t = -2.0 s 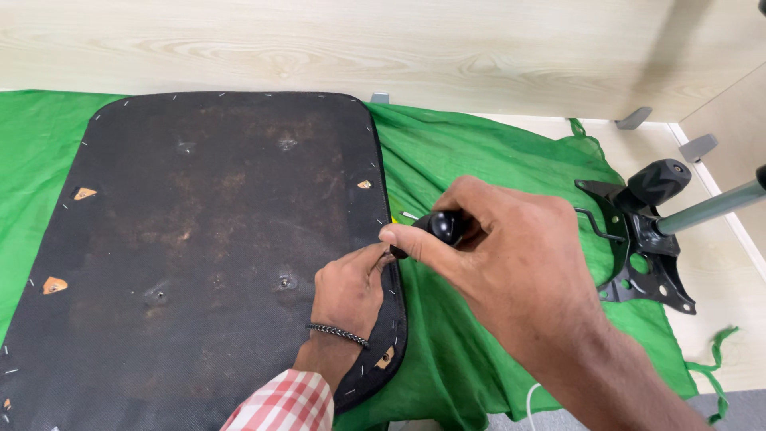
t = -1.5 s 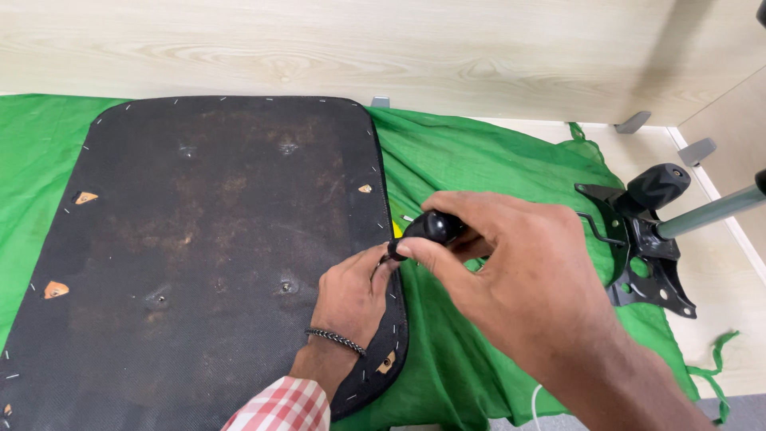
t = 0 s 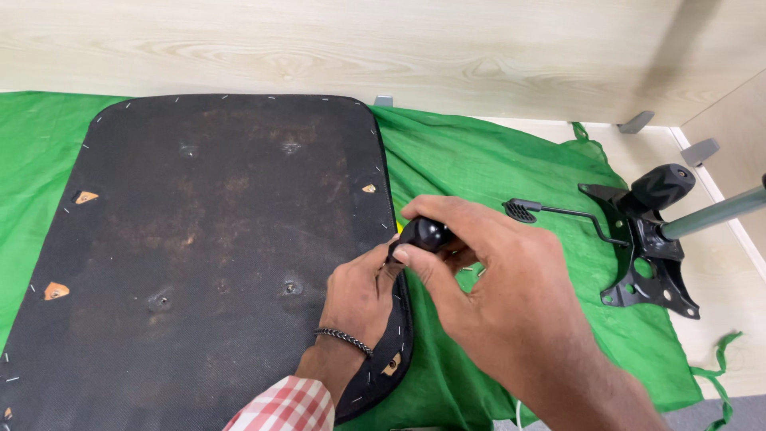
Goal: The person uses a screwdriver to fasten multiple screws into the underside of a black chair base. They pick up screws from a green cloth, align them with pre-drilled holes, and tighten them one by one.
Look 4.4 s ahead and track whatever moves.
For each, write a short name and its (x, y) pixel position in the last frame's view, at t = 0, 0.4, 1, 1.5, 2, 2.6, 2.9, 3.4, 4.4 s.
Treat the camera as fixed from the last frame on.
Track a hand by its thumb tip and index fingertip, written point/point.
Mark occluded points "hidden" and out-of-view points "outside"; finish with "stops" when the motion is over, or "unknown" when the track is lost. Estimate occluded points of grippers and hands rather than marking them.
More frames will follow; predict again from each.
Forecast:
black-handled screwdriver: (419, 237) (441, 233) (423, 230) (423, 225) (425, 224) (441, 220) (426, 227) (429, 215) (423, 225)
right hand: (406, 253)/(410, 212) (405, 234)/(429, 189) (397, 249)/(419, 209) (407, 245)/(427, 197) (423, 247)/(412, 187) (426, 234)/(421, 170) (428, 248)/(400, 196) (408, 228)/(418, 184) (423, 246)/(394, 195)

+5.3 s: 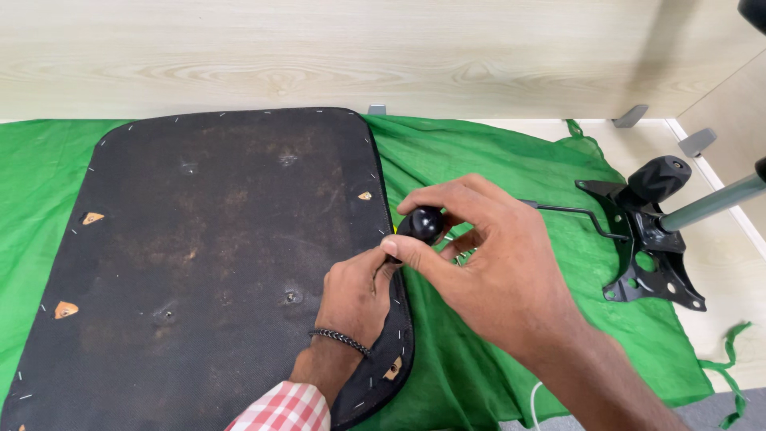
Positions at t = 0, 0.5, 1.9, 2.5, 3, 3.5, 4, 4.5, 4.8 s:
black-handled screwdriver: (419, 226) (416, 223) (424, 237) (409, 233) (411, 245) (395, 242) (397, 242) (409, 248) (394, 241)
left hand: (395, 258)/(396, 251) (395, 260)/(396, 252) (396, 259)/(398, 254) (387, 261)/(386, 265) (390, 261)/(387, 265) (383, 264)/(390, 257) (385, 262)/(391, 258) (382, 265)/(380, 271) (382, 265)/(384, 269)
right hand: (401, 249)/(407, 212) (401, 244)/(400, 203) (389, 244)/(411, 220) (379, 253)/(401, 217) (380, 255)/(389, 226) (397, 269)/(373, 212) (391, 272)/(377, 213) (388, 263)/(370, 220) (389, 266)/(375, 221)

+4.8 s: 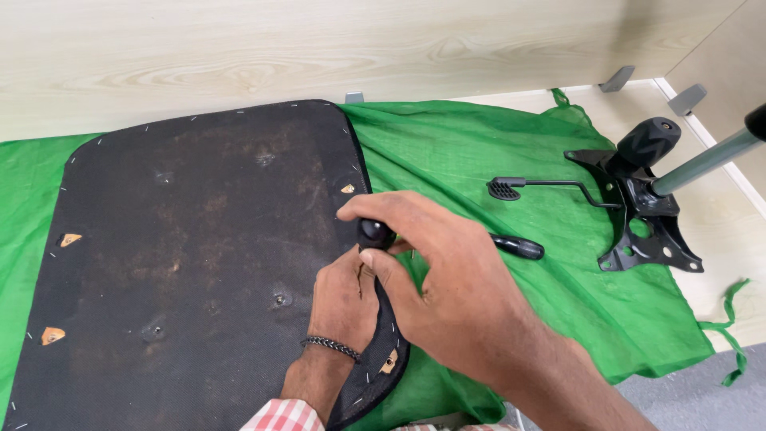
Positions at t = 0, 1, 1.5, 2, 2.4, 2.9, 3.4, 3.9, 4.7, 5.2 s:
black-handled screwdriver: (375, 235) (373, 221) (387, 224) (384, 225) (380, 232) (383, 220) (384, 231) (383, 231) (369, 225) (370, 214)
right hand: (371, 262)/(353, 216) (369, 250)/(349, 195) (367, 249)/(368, 204) (361, 248)/(369, 198) (378, 260)/(354, 209) (363, 243)/(370, 199) (359, 252)/(369, 209) (363, 255)/(357, 212) (356, 253)/(356, 201) (375, 241)/(355, 183)

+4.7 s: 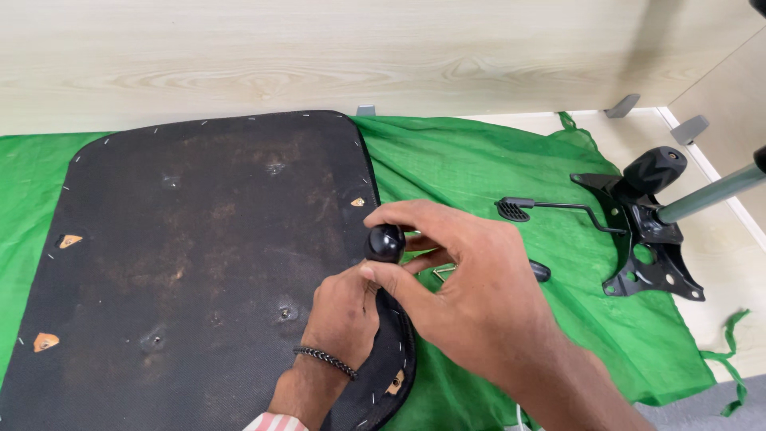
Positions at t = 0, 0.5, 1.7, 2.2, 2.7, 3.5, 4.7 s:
black-handled screwdriver: (384, 244) (386, 234) (387, 242) (400, 247) (403, 268) (398, 251) (400, 257)
left hand: (375, 276)/(379, 278) (376, 270)/(382, 268) (383, 273)/(380, 274) (379, 278)/(383, 276) (385, 279)/(383, 284) (384, 270)/(388, 266) (384, 280)/(389, 272)
right hand: (370, 273)/(372, 219) (390, 262)/(372, 201) (380, 262)/(371, 217) (385, 277)/(366, 213) (402, 291)/(376, 265) (381, 277)/(382, 235) (385, 270)/(426, 256)

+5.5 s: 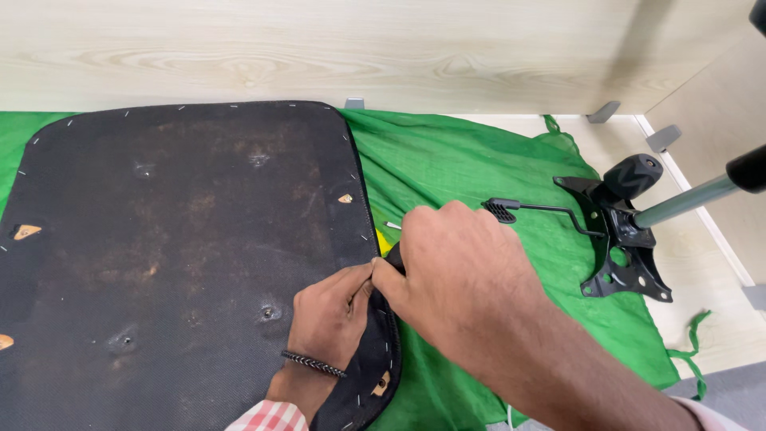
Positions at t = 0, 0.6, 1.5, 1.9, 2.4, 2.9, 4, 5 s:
black-handled screwdriver: (395, 257) (378, 273) (384, 272) (387, 271) hidden hidden hidden (485, 301)
right hand: (385, 269)/(434, 279) (405, 291)/(428, 276) (428, 306)/(421, 285) (393, 279)/(430, 277) (421, 305)/(419, 292) (400, 289)/(421, 283) (405, 311)/(415, 308) (488, 301)/(488, 317)

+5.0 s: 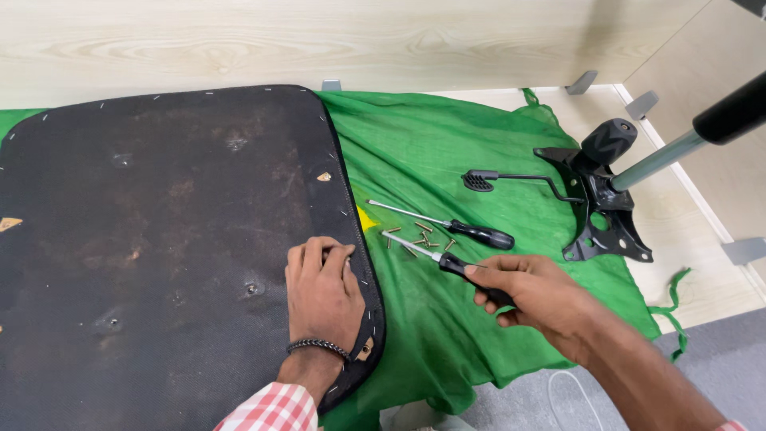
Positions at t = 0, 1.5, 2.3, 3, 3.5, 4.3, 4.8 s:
black-handled screwdriver: (464, 271) (482, 268) (484, 266) (474, 267) (424, 298) (389, 336) (450, 339)
brass screw: hidden hidden hidden (405, 225) (331, 269) (324, 321) (329, 315)
left hand: (348, 266)/(351, 250) (405, 235)/(403, 228) (411, 236)/(407, 230) (413, 229)/(405, 207) (347, 277)/(332, 260) (330, 328)/(326, 311) (332, 321)/(334, 302)
right hand: (467, 270)/(469, 286) (499, 295)/(495, 273) (500, 291)/(496, 271) (488, 290)/(485, 273) (412, 346)/(406, 291) (368, 348)/(365, 323) (440, 328)/(435, 322)

